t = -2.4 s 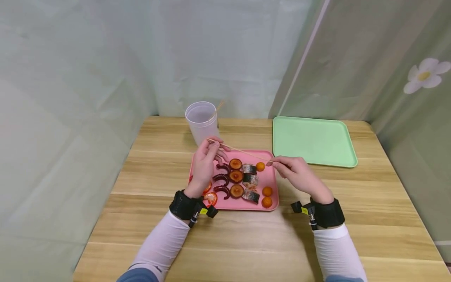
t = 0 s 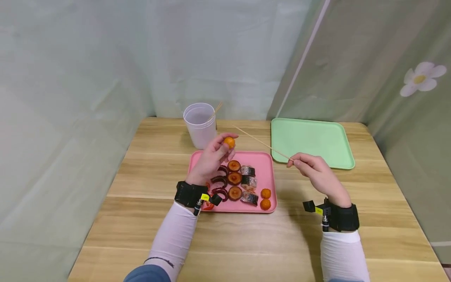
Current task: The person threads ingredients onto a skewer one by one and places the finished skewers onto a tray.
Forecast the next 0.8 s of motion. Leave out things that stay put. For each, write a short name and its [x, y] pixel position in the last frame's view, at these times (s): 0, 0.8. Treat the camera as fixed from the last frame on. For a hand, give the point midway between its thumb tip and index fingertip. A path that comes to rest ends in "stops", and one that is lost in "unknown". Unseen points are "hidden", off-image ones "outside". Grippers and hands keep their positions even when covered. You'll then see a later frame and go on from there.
wooden skewer: [268, 146] [258, 154]

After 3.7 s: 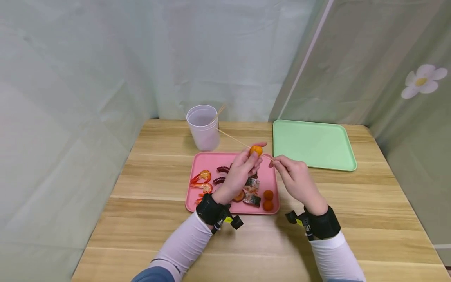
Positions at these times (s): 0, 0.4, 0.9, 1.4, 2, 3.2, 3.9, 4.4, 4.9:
wooden skewer: [249, 146] [260, 135] [268, 132] [267, 133] [268, 133] [256, 150] stops
orange meatball: [256, 150] [270, 143] [277, 140] [277, 141] [277, 141] [268, 155] [267, 155] [265, 155] [262, 156]
orange meatball: [268, 195] [268, 195] [269, 193] [269, 193] [262, 166] [216, 133] [220, 135] [222, 136] [230, 140]
left hand: [256, 148] [268, 175] [266, 193] [266, 195] [257, 167] [210, 130] [217, 133] [219, 133] [226, 137]
right hand: [265, 164] [278, 159] [284, 157] [284, 157] [284, 157] [279, 165] [278, 165] [275, 168] [273, 168]

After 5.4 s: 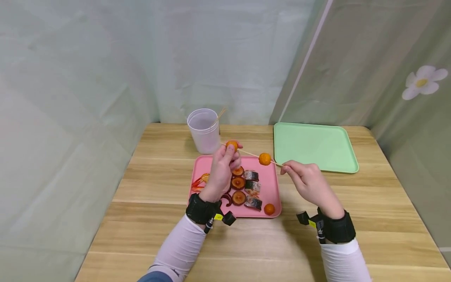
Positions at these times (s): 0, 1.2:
orange meatball: [265, 159] [257, 166]
right hand: [276, 172] [258, 176]

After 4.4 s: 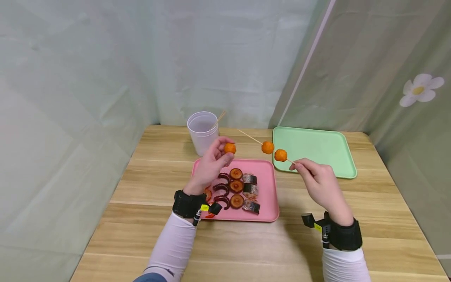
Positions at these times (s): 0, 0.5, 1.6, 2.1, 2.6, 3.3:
wooden skewer: [272, 150] [259, 158] [256, 161] [251, 159] [250, 160] [253, 157]
orange meatball: [280, 155] [274, 164] [271, 166] [265, 164] [264, 166] [268, 163]
orange meatball: [268, 147] [260, 158] [256, 160] [251, 158] [250, 160] [254, 157]
orange meatball: [230, 148] [214, 141] [220, 147] [222, 146] [225, 148] [229, 146]
left hand: [228, 148] [208, 141] [218, 145] [221, 143] [224, 147] [226, 140]
right hand: [287, 167] [281, 175] [278, 176] [272, 174] [268, 174] [271, 172]

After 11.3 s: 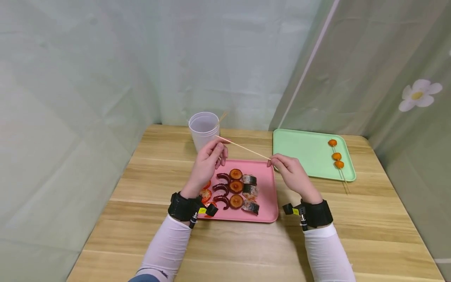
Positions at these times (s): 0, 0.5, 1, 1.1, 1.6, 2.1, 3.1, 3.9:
wooden skewer: [250, 151] [262, 143] [266, 139] [266, 139] [266, 139] [266, 139] [257, 158] [246, 160]
gray-skinned fish piece: [250, 207] [250, 207] [252, 208] [252, 208] [253, 209] [255, 205] [214, 144] [229, 153]
left hand: [218, 143] [244, 174] [245, 205] [246, 206] [246, 211] [250, 208] [207, 146] [225, 155]
right hand: [263, 163] [273, 159] [277, 157] [277, 156] [276, 156] [276, 157] [274, 168] [260, 171]

